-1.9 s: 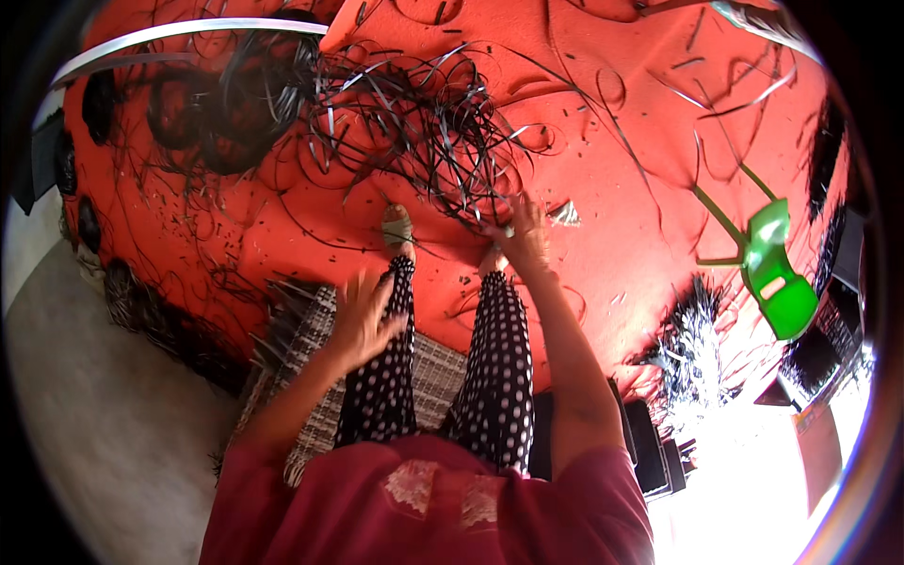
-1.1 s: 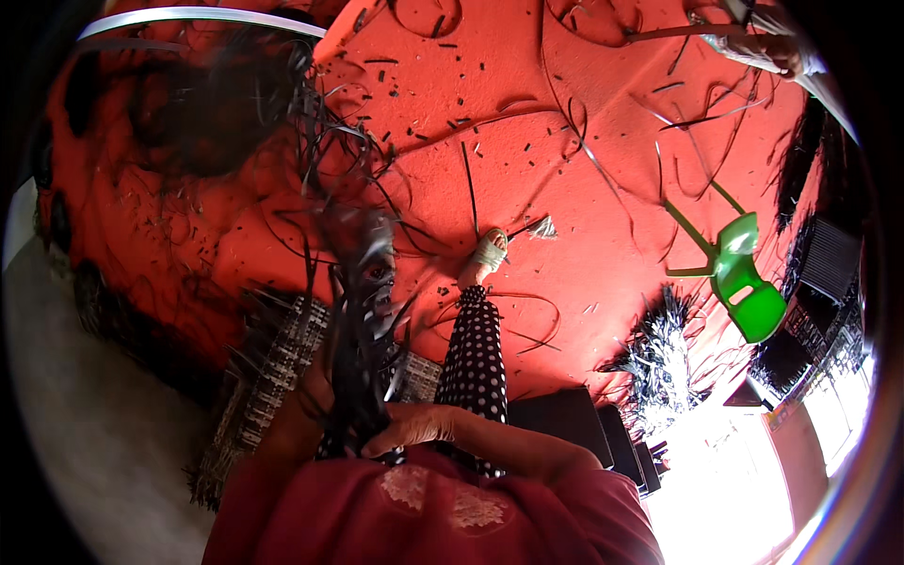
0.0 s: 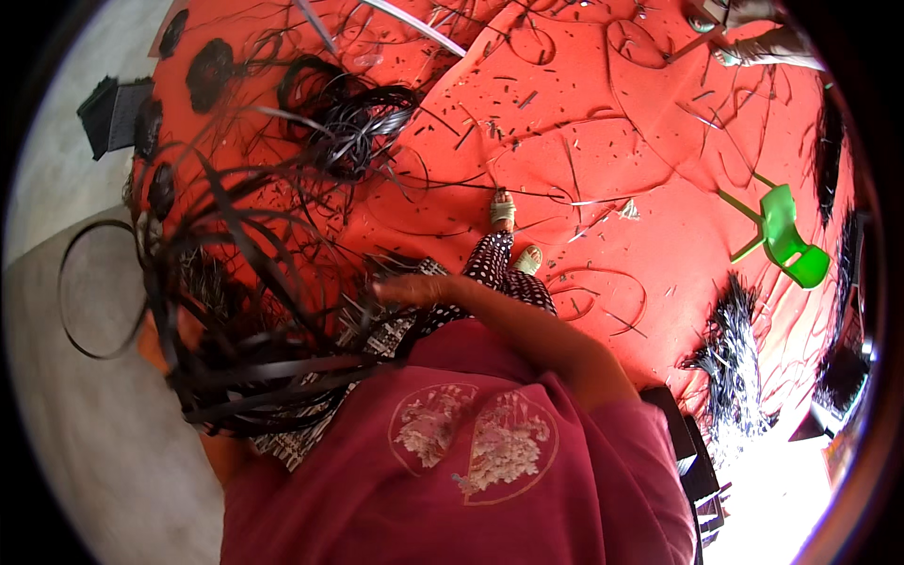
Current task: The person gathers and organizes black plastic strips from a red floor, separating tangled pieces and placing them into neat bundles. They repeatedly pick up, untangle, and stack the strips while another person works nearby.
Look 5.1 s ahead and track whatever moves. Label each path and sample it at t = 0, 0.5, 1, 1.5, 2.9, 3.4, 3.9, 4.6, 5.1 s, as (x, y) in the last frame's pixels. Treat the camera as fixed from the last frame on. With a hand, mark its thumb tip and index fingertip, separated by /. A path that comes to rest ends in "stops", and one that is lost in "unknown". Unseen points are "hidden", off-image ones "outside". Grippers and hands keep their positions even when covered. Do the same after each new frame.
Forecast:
loose tangle of black plastic strips: (240, 318) (202, 236) (356, 236) stops
single black plastic strip: hidden (465, 323) (394, 278) (346, 326) (532, 306) (576, 375) (737, 383) (550, 295) (440, 250)
left hand: (146, 306)/(169, 295) (144, 216)/(151, 215) (279, 331)/(281, 324) (309, 371)/(316, 358) (430, 321)/(428, 312) (303, 329)/(299, 333) (254, 248)/(260, 250) (412, 305)/(419, 306) (405, 196)/(403, 184)
right hand: (379, 284)/(376, 294) (553, 355)/(556, 346) (405, 293)/(402, 281) (389, 302)/(384, 276) (687, 317)/(686, 330) (679, 369)/(682, 363) (635, 389)/(642, 382) (406, 285)/(411, 284) (458, 284)/(451, 280)

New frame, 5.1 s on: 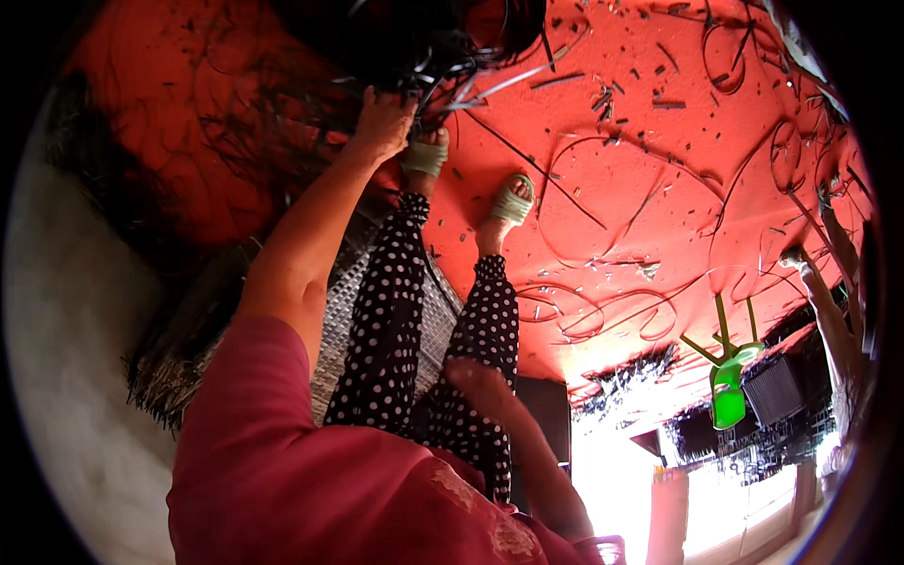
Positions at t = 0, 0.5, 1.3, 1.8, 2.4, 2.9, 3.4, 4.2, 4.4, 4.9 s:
large coil of black strips with tangled ends: (445, 42) (442, 33) (478, 48) (467, 46) (451, 34) (435, 35) (470, 58) (486, 68) (525, 172) (497, 215)
left hand: (404, 129)/(410, 104) (445, 269)/(449, 257) (444, 60)/(438, 43) (429, 132)/(439, 122) (423, 193)/(424, 184) (393, 279)/(390, 240) (366, 23)/(323, 11) (423, 142)/(418, 122) (491, 328)/(507, 292) (421, 76)/(404, 97)
right hand: (460, 382)/(450, 366) (437, 198)/(442, 180) (448, 224)/(449, 221) (560, 36)/(567, 28) (496, 104)/(480, 116) (584, 207)/(549, 200) (544, 242)/(577, 223) (485, 201)/(495, 168) (537, 303)/(524, 241) (516, 359)/(505, 345)

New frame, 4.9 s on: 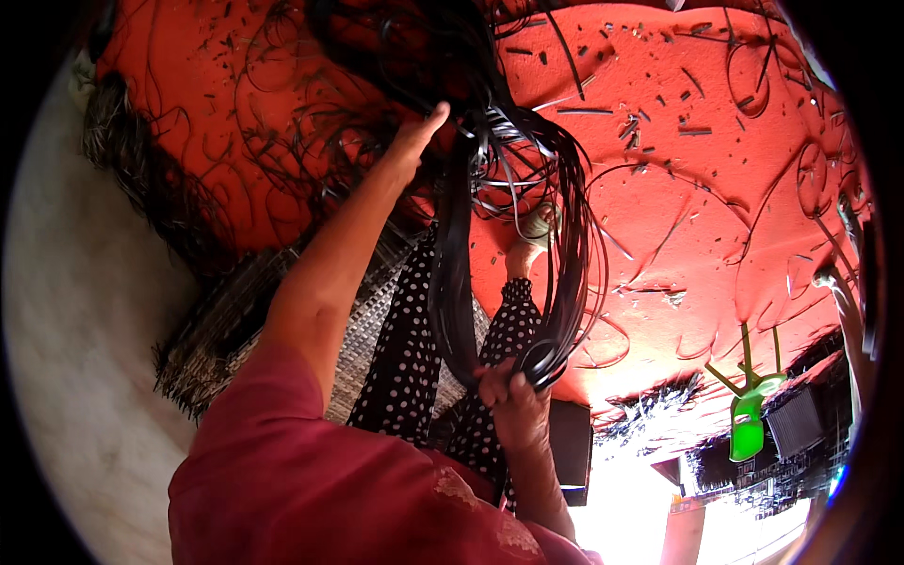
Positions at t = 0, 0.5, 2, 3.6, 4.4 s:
large coil of black strips with tangled ends: (516, 240) (518, 225) (641, 364) (595, 424) (527, 483)
left hand: (441, 106)/(429, 123) (479, 84)/(473, 78) (228, 273)/(254, 288) (98, 365)/(97, 358) (378, 257)/(379, 237)
right hand: (518, 381)/(510, 367) (502, 362)/(503, 359) (652, 528)/(641, 525) outside outside

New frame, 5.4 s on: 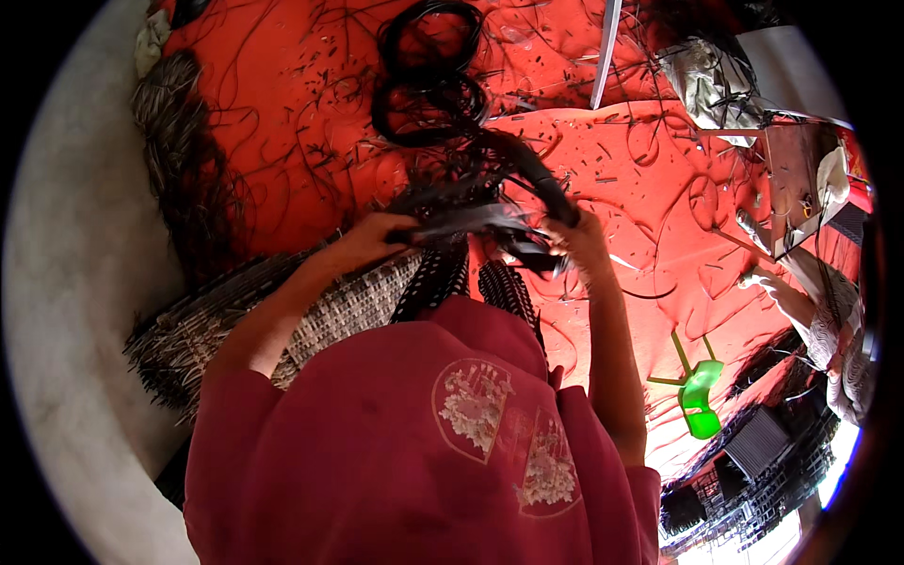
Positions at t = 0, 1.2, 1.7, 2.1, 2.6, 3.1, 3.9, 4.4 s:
large coil of black strips with tangled ends: (487, 205) (418, 203) (368, 232) (383, 260) (377, 251) (332, 318) (421, 226) (480, 220)
left hand: (407, 254)/(419, 250) (494, 248)/(507, 239) (411, 93)/(414, 67) (519, 274)/(518, 202) (366, 320)/(396, 308) (366, 347)/(387, 334) (375, 326)/(437, 281) (426, 273)/(465, 280)
right hand: (550, 222)/(554, 223) (379, 301)/(380, 276) (416, 323)/(407, 288) (489, 211)/(478, 192) (750, 178)/(743, 182) (478, 238)/(481, 209) (590, 237)/(591, 218) (779, 282)/(778, 269)

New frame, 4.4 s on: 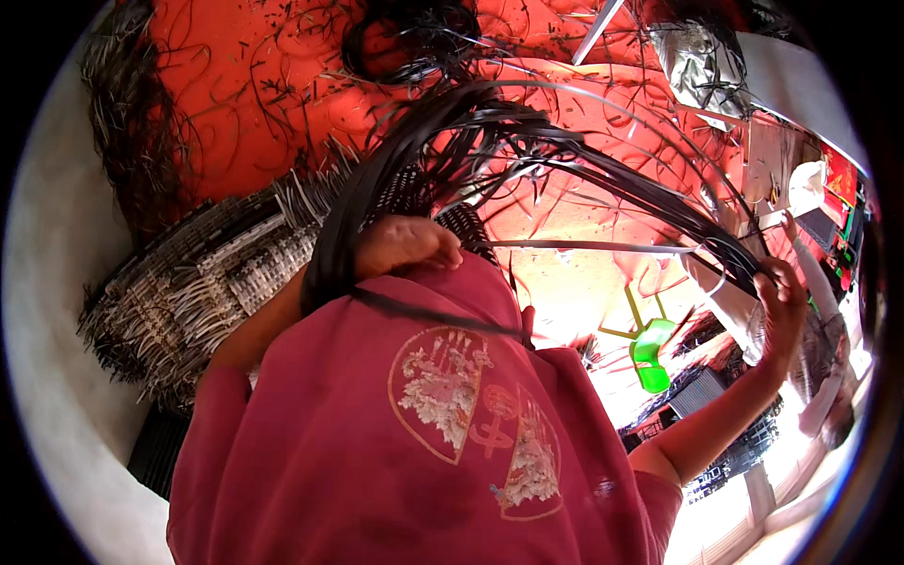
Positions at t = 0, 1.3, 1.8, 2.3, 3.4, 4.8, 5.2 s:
large coil of black strips with tangled ends: (445, 162) (553, 193) (547, 180) (437, 6) stops
round coil of black strips: (407, 42) (407, 42) (407, 42) (407, 42) (407, 42) (380, 70) (338, 4)
left hand: (420, 228)/(457, 235) (555, 258)/(557, 254) (469, 160)/(472, 159) (233, 11)/(232, 16) outside outside outside
right hand: (762, 281)/(763, 269) (652, 224)/(633, 206) (596, 247)/(607, 234) (422, 125)/(421, 131) outside (362, 5)/(363, 7) outside

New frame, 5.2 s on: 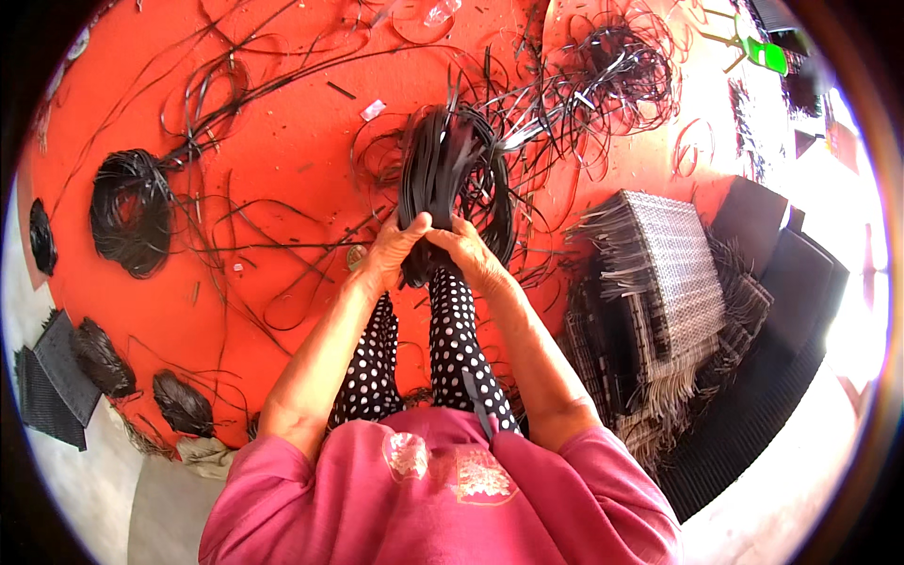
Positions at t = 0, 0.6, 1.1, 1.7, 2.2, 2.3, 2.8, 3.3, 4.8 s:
round coil of black strips: (435, 191) (156, 261) (63, 352) (642, 125) (642, 125) (642, 125) (642, 125) (642, 125) (598, 149)
round coil of black strips: (477, 191) (217, 234) (194, 309) (678, 127) (678, 127) (678, 127) (678, 127) (678, 127) (645, 145)
left hand: (425, 219)/(430, 213) outside/(103, 506) unknown
right hand: (427, 240)/(423, 225) (113, 531)/(92, 481) unknown

